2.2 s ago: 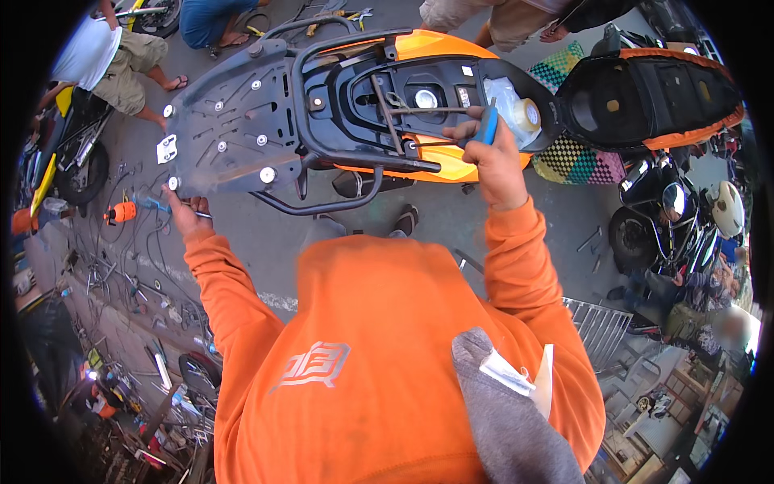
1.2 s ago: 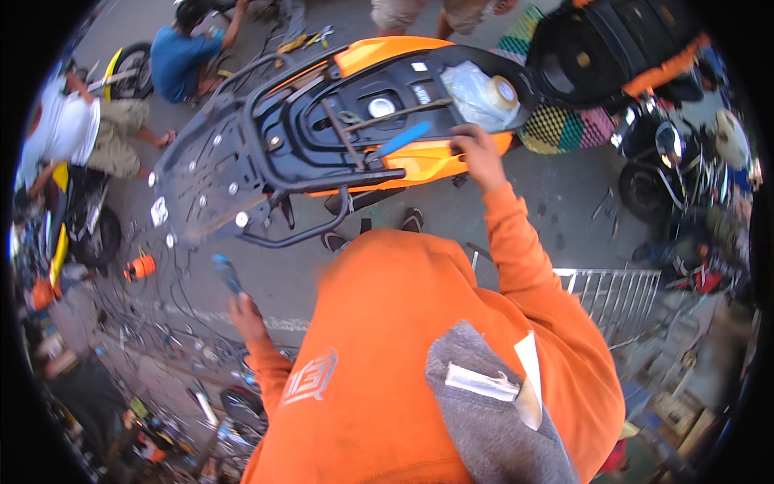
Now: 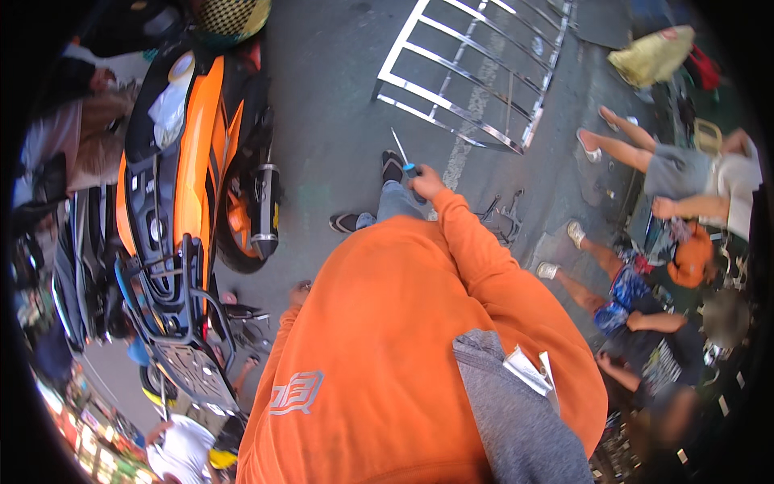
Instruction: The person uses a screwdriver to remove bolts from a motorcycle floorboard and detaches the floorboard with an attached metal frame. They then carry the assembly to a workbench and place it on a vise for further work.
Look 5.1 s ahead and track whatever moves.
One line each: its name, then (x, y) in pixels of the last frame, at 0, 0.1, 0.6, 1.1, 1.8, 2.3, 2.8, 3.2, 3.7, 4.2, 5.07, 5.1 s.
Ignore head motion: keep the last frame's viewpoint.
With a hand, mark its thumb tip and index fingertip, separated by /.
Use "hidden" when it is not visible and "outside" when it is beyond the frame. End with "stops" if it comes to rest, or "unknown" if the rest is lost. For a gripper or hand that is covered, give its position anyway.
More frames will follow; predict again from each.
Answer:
blue-handled screwdriver: (405, 160) (385, 157) (364, 153) (340, 166) (340, 166) hidden hidden hidden hidden hidden hidden hidden
blue T-handle hex wrench: (123, 284) (123, 284) hidden hidden (133, 290) (119, 335) (128, 305) (117, 302) (126, 305) (124, 304) hidden hidden
left hand: (309, 282)/(309, 281) (310, 284)/(312, 284) (384, 209)/(386, 209) (347, 225)/(355, 227) (183, 274)/(175, 258) (176, 260)/(163, 238) (170, 257)/(171, 244) (175, 258)/(174, 250) (178, 267)/(164, 254) (174, 246)/(164, 237) (180, 247)/(168, 239) (181, 244)/(173, 236)
right hand: (406, 183)/(413, 173) (385, 182)/(391, 173) (367, 162)/(372, 158) (409, 166)/(411, 168) (137, 199)/(139, 191) (140, 277)/(140, 239) (154, 247)/(148, 259) (127, 271)/(98, 263) (147, 262)/(144, 272) (131, 283)/(131, 250) (139, 237)/(161, 266) (141, 237)/(162, 267)

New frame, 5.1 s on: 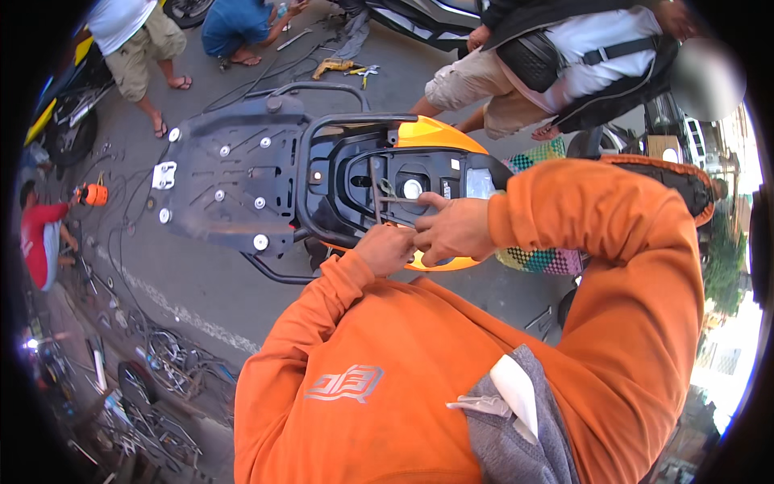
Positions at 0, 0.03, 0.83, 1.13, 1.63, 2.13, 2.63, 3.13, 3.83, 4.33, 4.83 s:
blue T-handle hex wrench: hidden hidden (429, 240) (435, 234) (440, 239) (440, 241) (437, 251) (447, 254) (449, 241) (438, 237) (464, 223)
silver bolt with spacer: hidden hidden (307, 237) (338, 238) (327, 259) (316, 279) (307, 297) hidden hidden hidden hidden
left hand: (411, 251)/(422, 237) (411, 250)/(420, 241) (333, 234)/(333, 224) (360, 239)/(364, 228) (445, 200)/(457, 185) (415, 245)/(419, 235) (328, 285)/(322, 286) (186, 223)/(204, 204) (194, 216)/(206, 207) stops
right hand: (462, 249)/(425, 256) (460, 249)/(421, 255) (450, 263)/(428, 239) (453, 253)/(441, 222) (434, 233)/(439, 234) (438, 261)/(434, 238) (455, 273)/(431, 256) (457, 261)/(455, 233) (435, 249)/(437, 228) (420, 234)/(427, 218) (451, 217)/(447, 211)

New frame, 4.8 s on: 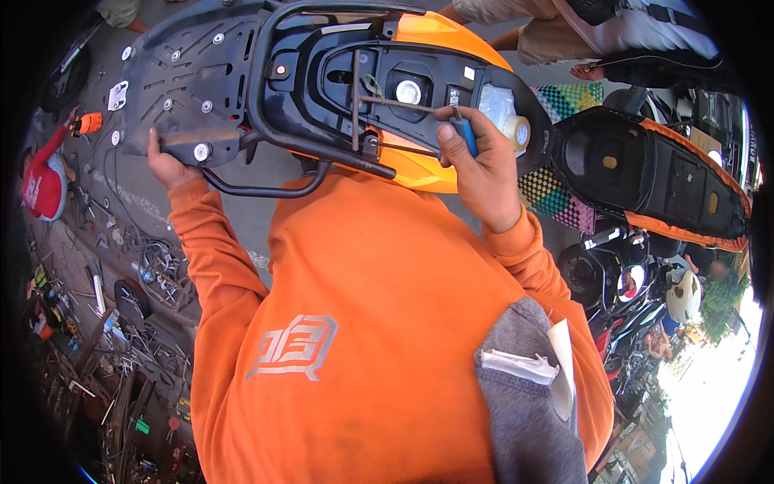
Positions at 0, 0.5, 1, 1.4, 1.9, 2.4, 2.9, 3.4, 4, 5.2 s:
blue T-handle hex wrench: (458, 140) (456, 155) (396, 152) (423, 167) (439, 157) (465, 166) (396, 135) (384, 127) (390, 142) (398, 123)
left hand: (153, 131)/(164, 117) (155, 132)/(166, 116) (150, 134)/(153, 132) (395, 170)/(401, 146) (391, 149)/(395, 142) (393, 167)/(399, 153) (358, 66)/(366, 59) (347, 52)/(358, 45) (283, 134)/(281, 130) (471, 139)/(481, 149)
right hand: (441, 129)/(439, 122) (450, 127)/(438, 124) (413, 191)/(398, 180) (377, 178)/(390, 173) (427, 190)/(449, 114) (463, 178)/(416, 154) (397, 155)/(409, 142) (384, 147)/(397, 137) (394, 155)/(400, 139) (472, 80)/(461, 82)

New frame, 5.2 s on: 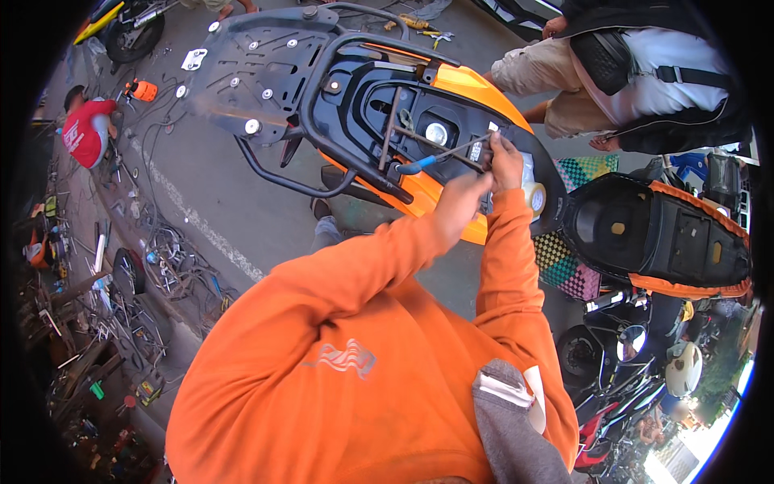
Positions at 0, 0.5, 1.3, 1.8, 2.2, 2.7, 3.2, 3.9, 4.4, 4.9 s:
blue T-handle hex wrench: (423, 163) (402, 176) (402, 176) (402, 176) (415, 173) (428, 171) (419, 158) (532, 225) (531, 273) (432, 213)
silver bolt with spacer: hidden (244, 151) hidden hidden hidden hidden hidden (375, 140) (392, 170) (376, 180)
left hand: (485, 178)/(493, 190) (274, 142)/(276, 125) (472, 159)/(482, 181) (363, 189)/(355, 177) (443, 171)/(435, 156) (389, 152)/(401, 131) (394, 163)/(393, 149) (380, 142)/(377, 137) (395, 167)/(400, 157) (380, 182)/(391, 163)
right hand: (495, 133)/(485, 135) (291, 142)/(305, 138) (505, 174)/(499, 173) (313, 176)/(322, 162) (455, 236)/(460, 213) (477, 214)/(475, 201) (451, 193)/(455, 189) (501, 251)/(496, 245) (500, 260)/(503, 258) (405, 208)/(411, 206)

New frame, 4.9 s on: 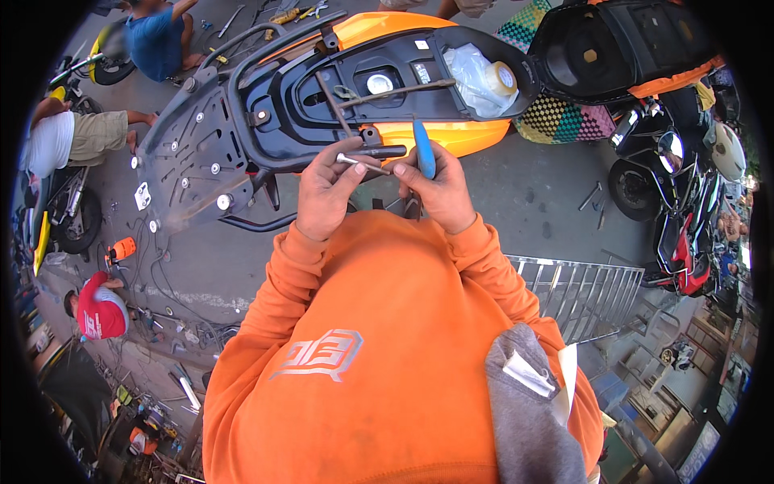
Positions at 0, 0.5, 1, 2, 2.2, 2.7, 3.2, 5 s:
blue T-handle hex wrench: (423, 155) (377, 176) (342, 136) (524, 277) (530, 274) (510, 222) (512, 245) (240, 121)
silver bolt with spacer: (357, 162) (272, 176) (274, 185) (423, 147) (372, 73) (409, 12) (449, 71) hidden
left hand: (362, 162)/(358, 139) (263, 175)/(280, 159) (268, 175)/(285, 154) (428, 155)/(433, 145) (378, 68)/(378, 60) (409, 2)/(414, 4) (458, 65)/(460, 63) (251, 140)/(282, 133)
right hand: (399, 166)/(403, 161) (365, 190)/(374, 177) (332, 165)/(347, 152) (503, 278)/(503, 271) (512, 275)/(515, 272) (489, 228)/(492, 228) (495, 249)/(497, 253) (330, 115)/(328, 105)

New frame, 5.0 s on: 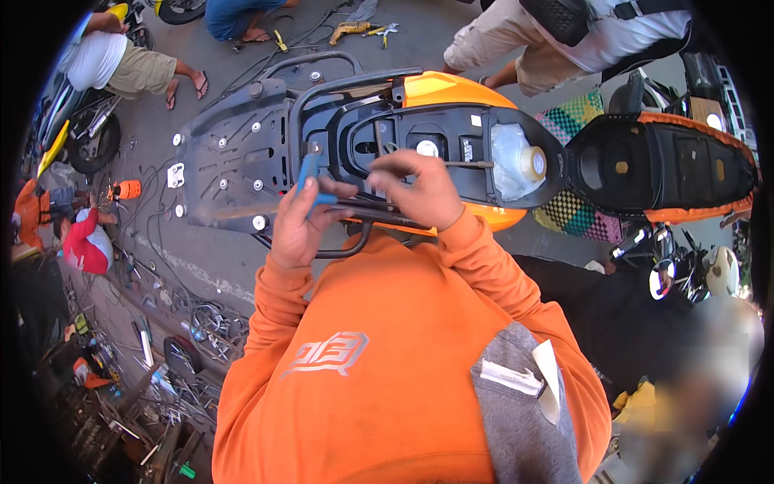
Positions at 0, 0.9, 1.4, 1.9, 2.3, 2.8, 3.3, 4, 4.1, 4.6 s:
blue T-handle hex wrench: (316, 191) (244, 156) (236, 170) (226, 188) (217, 206) (217, 206) (217, 206) (217, 206) (217, 206) hidden
metal T-handle socket wrench: (445, 163) (512, 143) (366, 80) (332, 81) (337, 83) (359, 94) (374, 75) (323, 84) (329, 78) (308, 69)
left hand: (305, 181)/(334, 182) (273, 168)/(254, 139) (302, 140)/(311, 117) (316, 141)/(315, 123) (319, 145)/(319, 122) (332, 142)/(323, 127) (171, 206)/(189, 202) (172, 201)/(186, 182) (175, 199)/(189, 186) (314, 133)/(316, 115)
right hand: (381, 180)/(381, 168) (508, 90)/(496, 103) (348, 15)/(339, 45) (258, 64)/(280, 44) (307, 69)/(242, 92) (332, 106)/(290, 98) (345, 22)/outside (299, 124)/(275, 94) (297, 138)/(299, 91) (309, 11)/(269, 34)

